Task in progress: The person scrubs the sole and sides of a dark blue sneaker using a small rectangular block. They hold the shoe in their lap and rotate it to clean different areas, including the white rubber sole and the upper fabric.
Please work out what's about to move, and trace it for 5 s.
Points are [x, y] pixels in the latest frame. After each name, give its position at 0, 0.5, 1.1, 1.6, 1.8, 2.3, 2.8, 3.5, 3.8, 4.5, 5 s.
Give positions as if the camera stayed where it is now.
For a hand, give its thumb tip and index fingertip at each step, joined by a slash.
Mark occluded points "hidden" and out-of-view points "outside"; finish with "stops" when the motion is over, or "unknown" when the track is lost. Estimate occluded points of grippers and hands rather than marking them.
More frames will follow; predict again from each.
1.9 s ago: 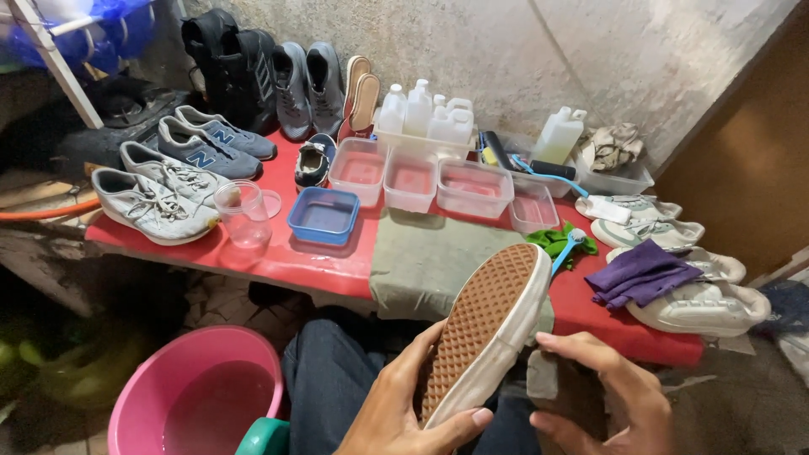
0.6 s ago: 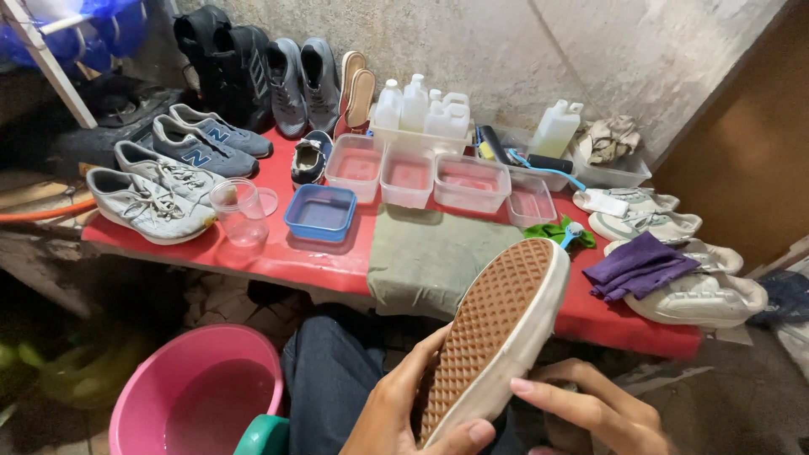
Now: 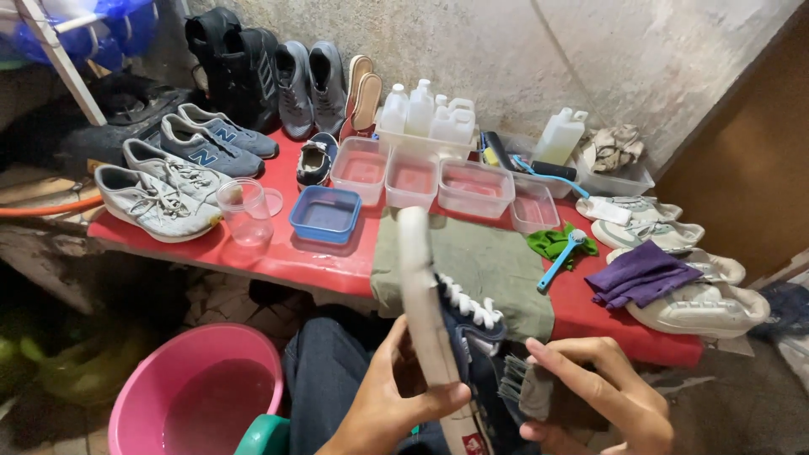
navy sneaker with white laces: [453, 348] [383, 321] [375, 324] [384, 328] [389, 331] [373, 323] [382, 328] [374, 321] [376, 322] [381, 321] [383, 330]
small dark block brush: [544, 392] [528, 382] [515, 361] [507, 389] [505, 391] [527, 376] [509, 391] [516, 371] [515, 375] [540, 397] [524, 386]
left hand: [466, 390]/[447, 335] [438, 358]/[417, 312] [443, 356]/[413, 312] [448, 369]/[431, 331] [452, 374]/[420, 318] [439, 360]/[415, 309] [444, 368]/[419, 320] [435, 359]/[396, 302] [435, 358]/[401, 305] [416, 358]/[388, 301] [440, 370]/[415, 309]
right hand: [516, 419]/[536, 349] [485, 406]/[509, 338] [482, 373]/[499, 323] [474, 418]/[478, 352] [474, 422]/[476, 351] [493, 395]/[498, 342] [474, 418]/[478, 355] [485, 389]/[490, 337] [483, 395]/[487, 336] [507, 428]/[517, 343] [490, 399]/[507, 334]

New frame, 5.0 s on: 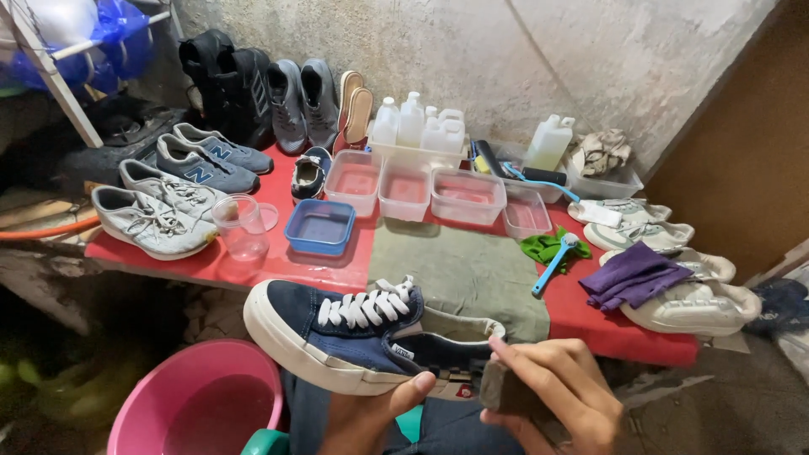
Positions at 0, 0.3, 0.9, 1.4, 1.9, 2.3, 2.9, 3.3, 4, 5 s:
navy sneaker with white laces: [375, 339] [377, 339] [388, 338] [415, 338] [429, 354] [440, 368] [440, 365] [442, 367] [442, 369] [452, 377]
small dark block brush: [512, 388] [509, 380] [506, 397] [511, 397] [498, 413] [490, 434] [482, 419] [494, 398] [522, 359] [520, 367]
left hand: [433, 376]/[407, 317] [437, 374]/[402, 310] [447, 382]/[412, 310] [438, 370]/[418, 327] [411, 355]/[416, 314] [412, 348]/[435, 302] [432, 360]/[429, 300] [434, 361]/[432, 300] [427, 357]/[434, 301] [428, 367]/[445, 315]
right hand: [479, 403]/[493, 338] [478, 391]/[493, 332] [470, 419]/[482, 347] [475, 421]/[484, 348] [464, 432]/[476, 362] [438, 438]/[456, 432] [456, 423]/[446, 375] [462, 414]/[474, 354] [495, 375]/[507, 318] [497, 387]/[497, 332]

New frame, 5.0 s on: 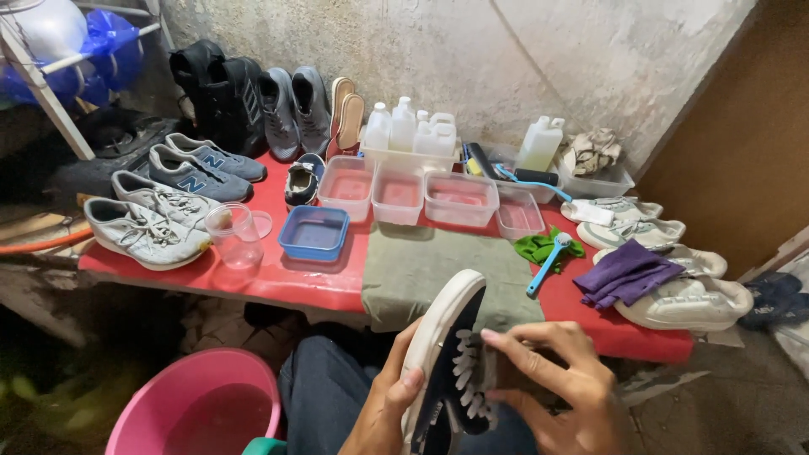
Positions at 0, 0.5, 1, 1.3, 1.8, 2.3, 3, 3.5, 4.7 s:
navy sneaker with white laces: [445, 379] [450, 395] [446, 402] [459, 399] [457, 399] [404, 355] [415, 382] [416, 375] [432, 390]
small dark block brush: [511, 368] [497, 370] [488, 382] [514, 347] [510, 345] [528, 252] [539, 198] [524, 154] [476, 368]
left hand: [420, 370]/[437, 317] [429, 356]/[461, 326] [433, 359]/[471, 337] [435, 359]/[473, 336] [444, 374]/[461, 336] [379, 320]/[394, 310] [404, 392]/[400, 364] [402, 375]/[395, 369] [400, 354]/[433, 352]
right hand: [489, 388]/[487, 333] [468, 383]/[474, 335] [454, 400]/[466, 339] [482, 359]/[499, 309] [480, 364]/[500, 308] [517, 252]/[529, 233] [531, 202]/[536, 185] [526, 162]/[527, 131] [460, 376]/[464, 335]

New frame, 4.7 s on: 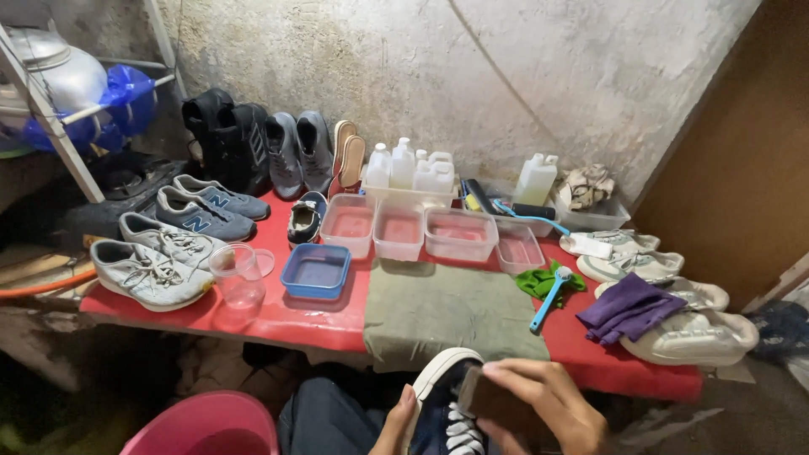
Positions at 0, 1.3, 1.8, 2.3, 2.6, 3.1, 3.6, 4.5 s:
navy sneaker with white laces: [445, 423] [455, 432] [466, 441] [460, 444] [443, 453] [463, 454] outside outside
small dark block brush: [496, 401] [515, 395] [523, 378] [515, 383] [515, 386] [542, 382] [550, 401] [509, 441]
left hand: [411, 386]/[444, 383] [422, 398]/[430, 390] [435, 419]/[436, 398] [427, 384]/[464, 384] [409, 408]/[410, 406] [430, 381]/[465, 378] [434, 400]/[488, 406] [441, 404]/[473, 388]
right hand: [480, 410]/[481, 367] [501, 418]/[495, 373] [507, 400]/[502, 353] [496, 404]/[489, 358] [495, 409]/[491, 361] [517, 400]/[520, 348] [524, 419]/[534, 366] outside/[486, 406]

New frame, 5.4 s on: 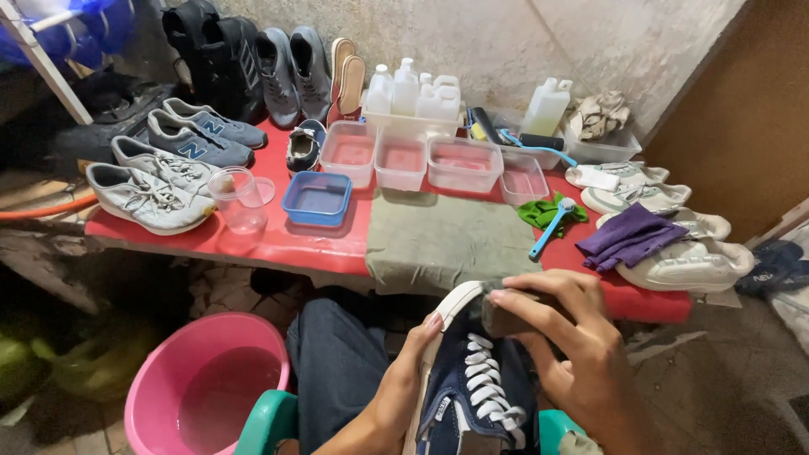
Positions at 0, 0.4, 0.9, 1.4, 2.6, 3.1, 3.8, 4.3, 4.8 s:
navy sneaker with white laces: [468, 389] [465, 397] [468, 393] [472, 390] [455, 372] [453, 373] [465, 384] stops
small dark block brush: [516, 316] [510, 346] [512, 349] [516, 343] [527, 328] [530, 338] [527, 311] [519, 322] [509, 314]
left hand: [440, 316]/[479, 305] [438, 330]/[450, 317] [448, 325]/[478, 323] [479, 370]/[478, 329] [437, 326]/[463, 334] [435, 330]/[461, 329] [449, 394]/[451, 348] [452, 341]/[473, 322] [452, 336]/[470, 321]
right hand: [515, 318]/[495, 293] [503, 352]/[486, 327] [504, 353]/[488, 324] [511, 353]/[497, 315] [508, 346]/[504, 299] [511, 358]/[504, 312] [519, 322]/[509, 287] [498, 335]/[496, 295] [495, 321]/[490, 289]

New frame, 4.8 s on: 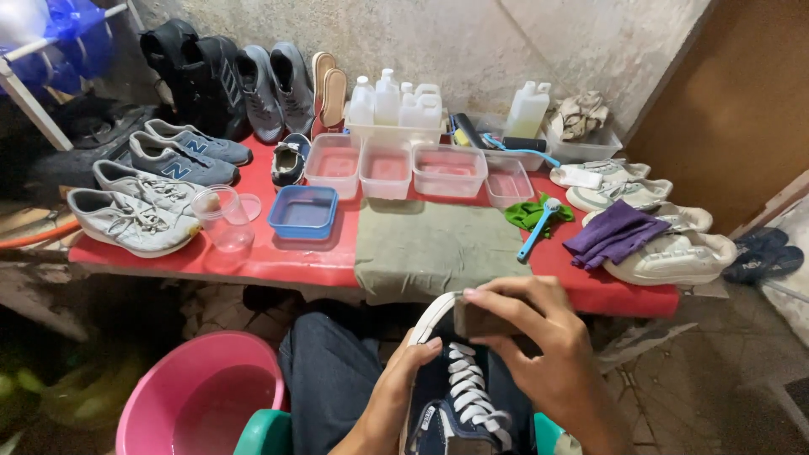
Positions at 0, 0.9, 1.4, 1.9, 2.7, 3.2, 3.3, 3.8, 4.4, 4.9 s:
small dark block brush: [489, 317] [483, 329] [494, 312] [498, 315] [510, 306] [499, 329] [489, 334] [487, 331] [487, 351] [500, 333]
left hand: [437, 342]/[455, 325] [426, 328]/[455, 323] [422, 327]/[451, 314] [419, 327]/[448, 325] [428, 318]/[459, 319] [411, 327]/[450, 318] [415, 333]/[446, 327] [414, 330]/[451, 319] [422, 337]/[456, 327] [431, 340]/[464, 326]
right hand: [476, 325]/[468, 293] [465, 342]/[462, 306] [485, 320]/[475, 286] [483, 329]/[476, 290] [487, 324]/[489, 278] [474, 346]/[481, 300] [463, 354]/[472, 305] [462, 347]/[473, 301] [465, 376]/[465, 326] [476, 351]/[481, 303]

